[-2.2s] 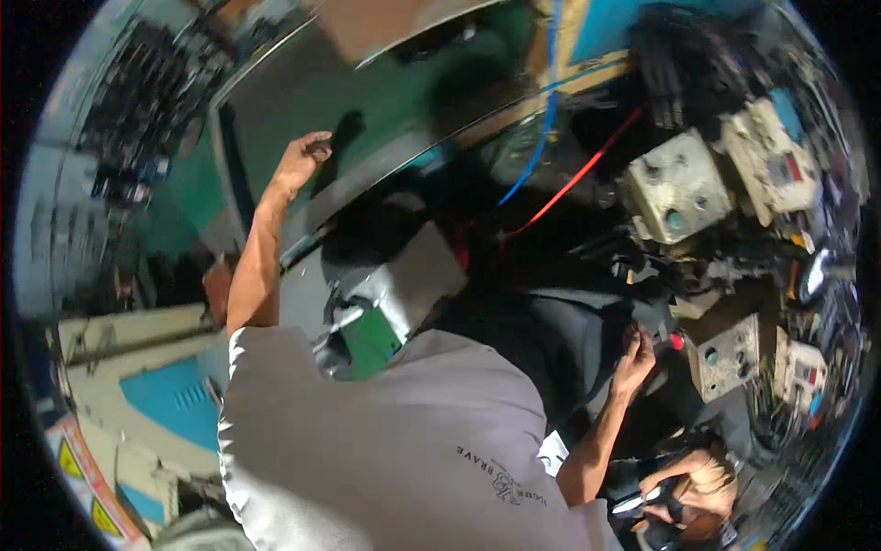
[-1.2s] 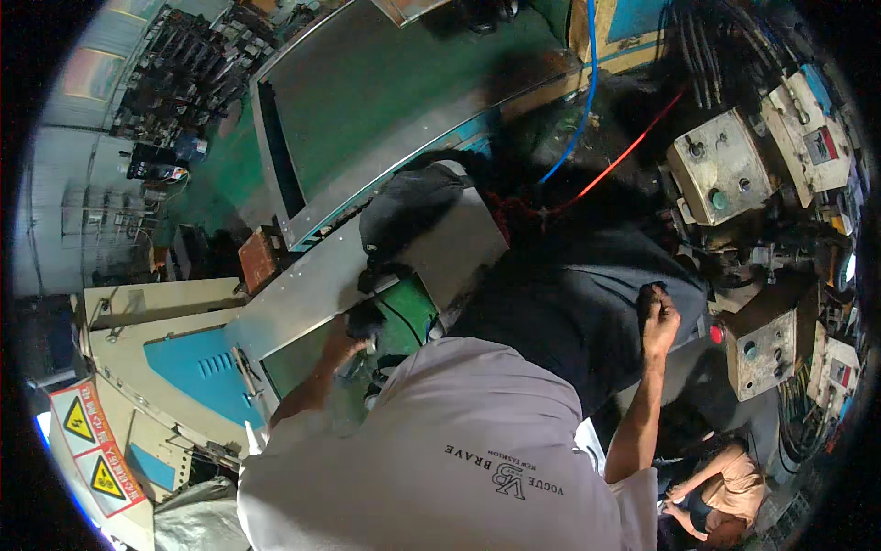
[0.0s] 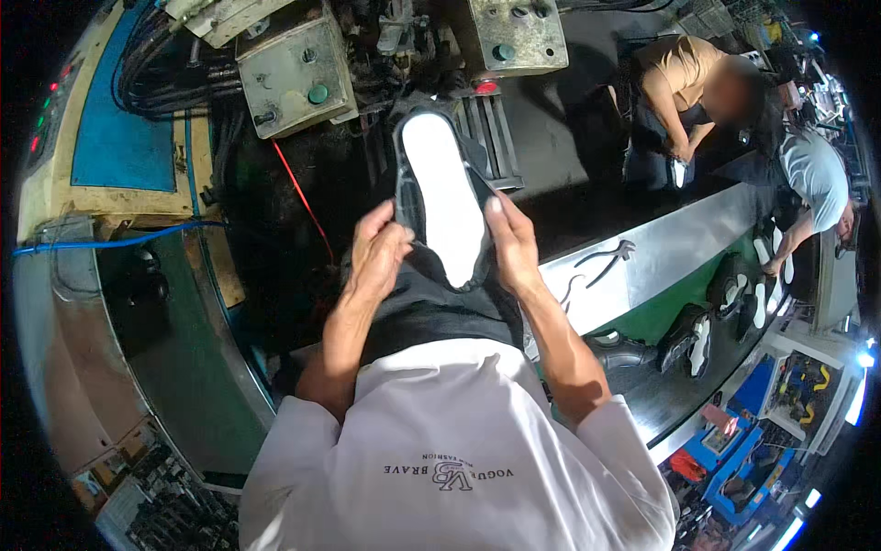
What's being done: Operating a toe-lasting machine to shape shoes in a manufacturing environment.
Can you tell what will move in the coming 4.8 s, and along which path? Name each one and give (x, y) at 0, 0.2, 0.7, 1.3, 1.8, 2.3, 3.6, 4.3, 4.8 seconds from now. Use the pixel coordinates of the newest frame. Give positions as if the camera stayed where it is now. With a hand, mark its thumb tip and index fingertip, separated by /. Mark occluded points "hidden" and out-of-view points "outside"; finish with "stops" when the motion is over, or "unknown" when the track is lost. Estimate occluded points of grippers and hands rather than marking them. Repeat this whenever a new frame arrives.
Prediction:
black shoe with white insole: outside outside outside outside outside outside outside outside (392, 4)
black shoe with white insole: (443, 197) (448, 221) (439, 237) (444, 234) (443, 228) (457, 242) (473, 222) (472, 207) outside
left hand: (405, 233)/(418, 208) (410, 192)/(402, 159) (423, 179)/(426, 151) (422, 181)/(432, 155) (422, 178)/(429, 152) (446, 180)/(459, 155) (449, 265)/(457, 228) (435, 149)/(441, 143) outside
right hand: (487, 202)/(476, 182) (490, 237)/(486, 213) (427, 215)/(442, 164) (429, 206)/(444, 161) (434, 210)/(445, 159) (440, 208)/(456, 150) (466, 313)/(463, 253) (473, 289)/(463, 250) (492, 94)/(491, 30)

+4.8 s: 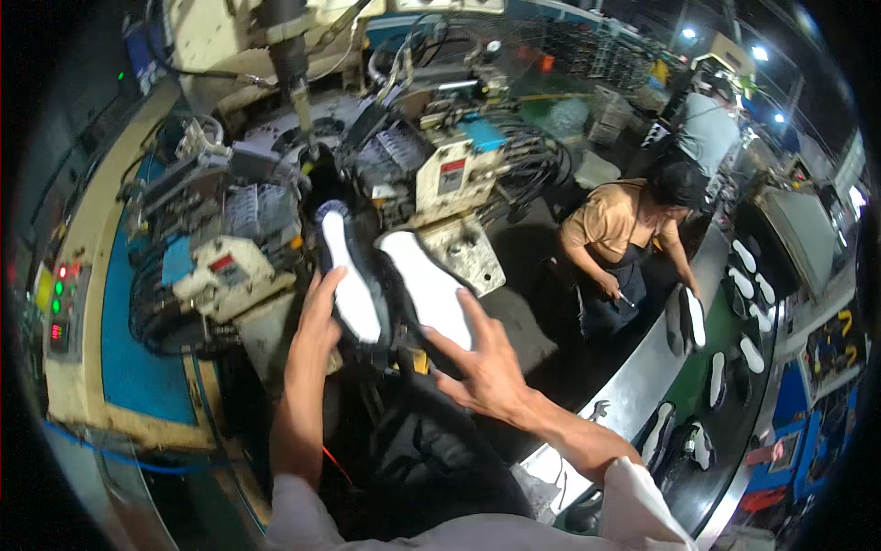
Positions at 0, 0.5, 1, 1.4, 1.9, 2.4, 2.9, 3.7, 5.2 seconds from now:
black shoe with white insole: (350, 280) (309, 441) (362, 480) (374, 449) (377, 420) (413, 442) (314, 517) hidden hidden
black shoe with white insole: (427, 292) (352, 252) (350, 250) (328, 189) (326, 195) (324, 201) stops
black shoe with white insole: hidden hidden hidden hidden hidden hidden hidden outside (302, 455)
left hand: (344, 267)/(343, 257) (274, 439)/(327, 430) (326, 476)/(363, 467) (348, 429)/(367, 429) (357, 416)/(354, 395) (407, 472)/(383, 425) (309, 535)/(313, 521) outside (305, 535)/(272, 528)
right hand: (442, 376)/(427, 332) (359, 322)/(349, 282) (348, 321)/(341, 272) (318, 251)/(313, 208) (307, 244)/(303, 194) (405, 379)/(388, 379) (401, 443)/(398, 436) (415, 433)/(412, 430) (307, 488)/(302, 448)

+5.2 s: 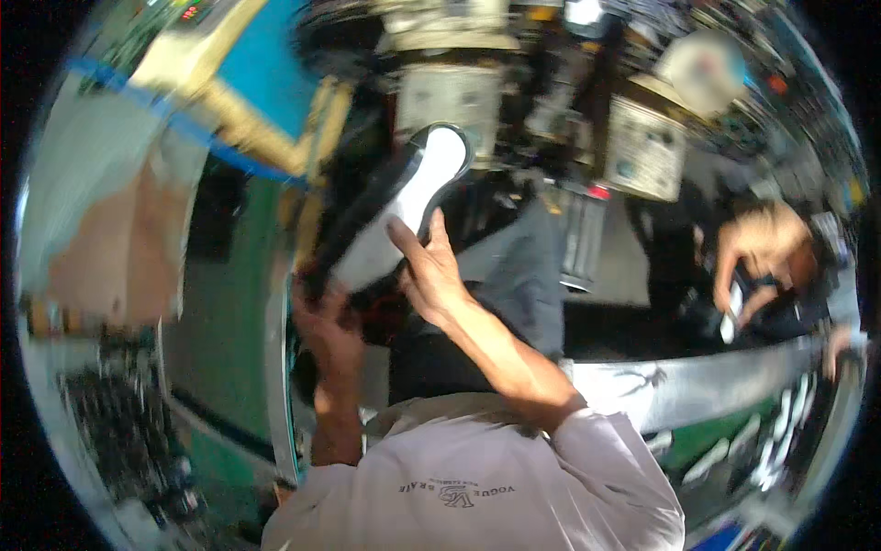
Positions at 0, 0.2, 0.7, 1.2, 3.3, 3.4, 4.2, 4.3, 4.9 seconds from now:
black shoe with white insole: (585, 14) (585, 14) (585, 14) (585, 14) (488, 115) (483, 123) (484, 187) (491, 179) (488, 154)
black shoe with white insole: (395, 214) (502, 210) (524, 305) (528, 309) (593, 56) (590, 57) (579, 24) (578, 13) (581, 8)
left hand: (344, 285)/(314, 258) (477, 249)/(460, 206) (544, 251)/(557, 237) (550, 254)/(560, 244) (440, 156)/(451, 106) (432, 165)/(444, 116) (439, 231)/(452, 191) (447, 227)/(459, 189) (467, 221)/(450, 165)
right hand: (393, 231)/(411, 196) (490, 245)/(529, 197) (528, 287)/(566, 254) (538, 284)/(569, 253) (561, 109)/(571, 72) (559, 113)/(568, 75) (534, 72)/(555, 27) (536, 55)/(556, 15) (555, 39)/outside

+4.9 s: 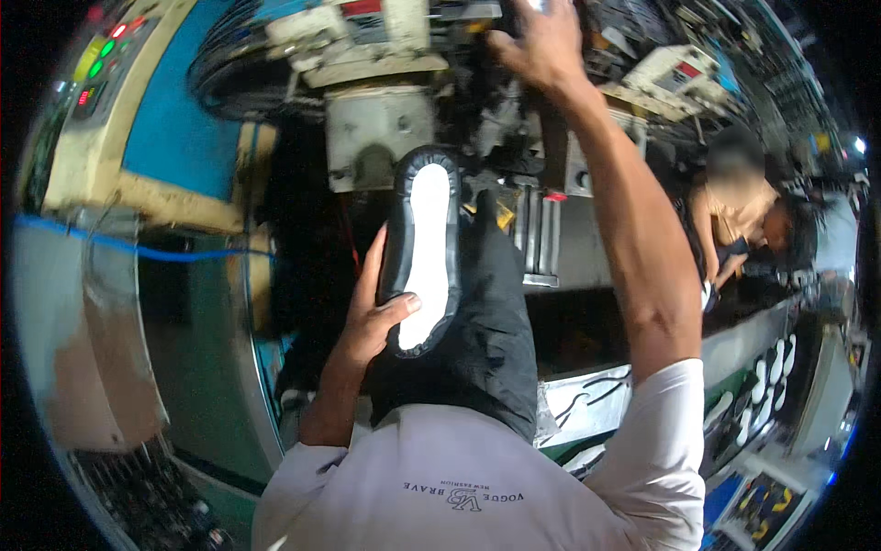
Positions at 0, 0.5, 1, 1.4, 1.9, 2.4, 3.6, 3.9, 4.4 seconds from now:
black shoe with white insole: (424, 252) (209, 328) hidden hidden hidden hidden hidden hidden hidden
black shoe with white insole: hidden hidden (389, 499) (398, 489) (424, 503) (281, 510) (489, 368) (499, 380) (503, 377)
left hand: (413, 303)/(388, 229) (238, 337)/(211, 331) (288, 487)/(275, 477) (418, 503)/(387, 479) (434, 508)/(430, 502) (254, 506)/(256, 483) (486, 313)/(498, 283) (504, 322)/(512, 299) (504, 332)/(519, 304)
right hand: (500, 49)/outside (545, 309)/(542, 295) (499, 252)/(488, 244) (491, 249)/(481, 243) (487, 259)/(476, 253) (368, 415)/(347, 402) (490, 341)/(508, 294) (498, 339)/(522, 301) (519, 352)/(529, 294)

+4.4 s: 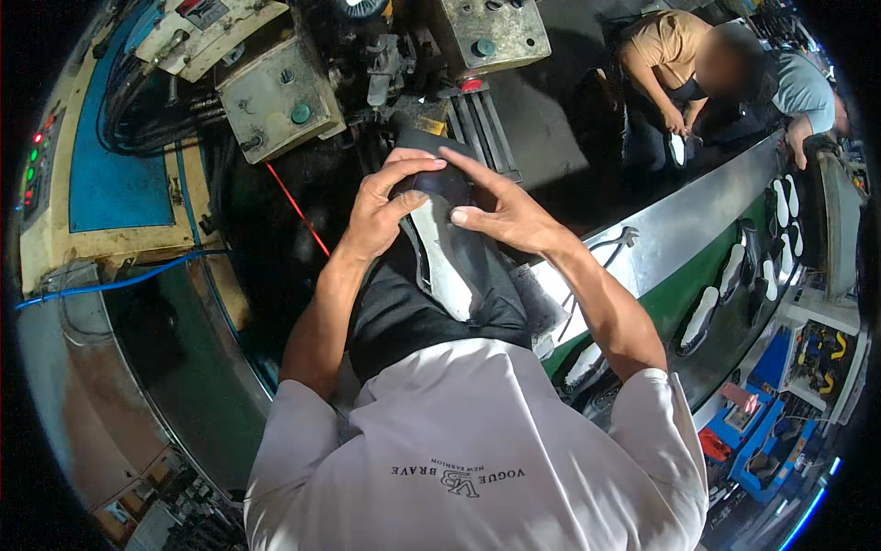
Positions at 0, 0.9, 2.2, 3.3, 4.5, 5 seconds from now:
black shoe with white insole: (361, 7) (361, 7) (361, 7) (317, 256) (308, 203) (175, 347)
black shoe with white insole: (445, 248) (465, 249) (508, 162) outside outside outside
left hand: (428, 200)/(437, 169) (440, 196)/(440, 175) (340, 32)/(329, 28) (300, 272)/(314, 241) (296, 235)/(300, 197) (202, 353)/(182, 361)
right hand: (457, 217)/(448, 158) (450, 202)/(458, 165) (501, 257)/(498, 209) (355, 46)/outside (350, 9)/outside (525, 202)/(520, 198)

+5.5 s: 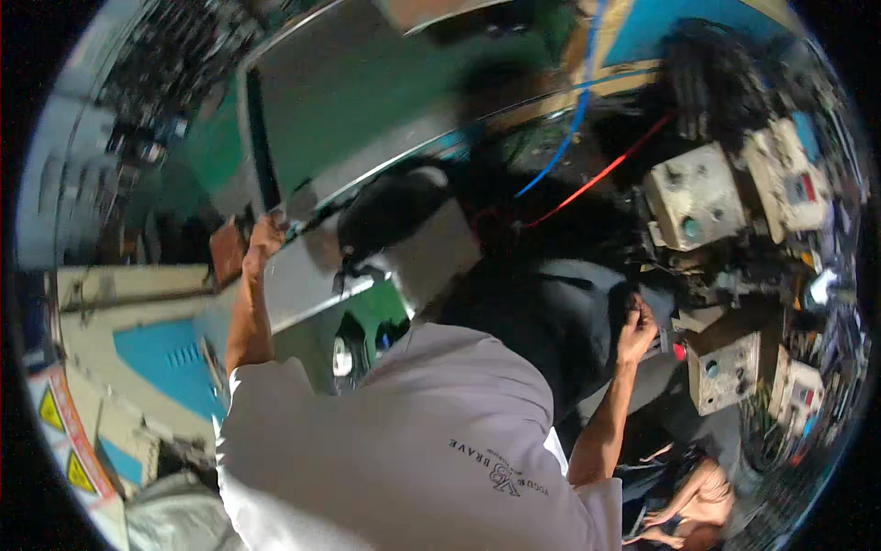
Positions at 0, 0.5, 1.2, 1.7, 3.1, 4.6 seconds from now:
black shoe with white insole: (347, 351) (355, 367) (353, 210) (655, 315) (639, 373) (631, 370)
left hand: (293, 231)/(302, 216) (367, 351)/(364, 333) (272, 160)/(308, 144) (622, 299)/(644, 283) (657, 332)/(669, 326) (587, 347)/(608, 340)
right hand: (636, 307)/(634, 297) (627, 307)/(625, 296) (531, 272)/(530, 240) (623, 320)/(653, 320) (640, 370)/(659, 352) (540, 378)/(599, 367)

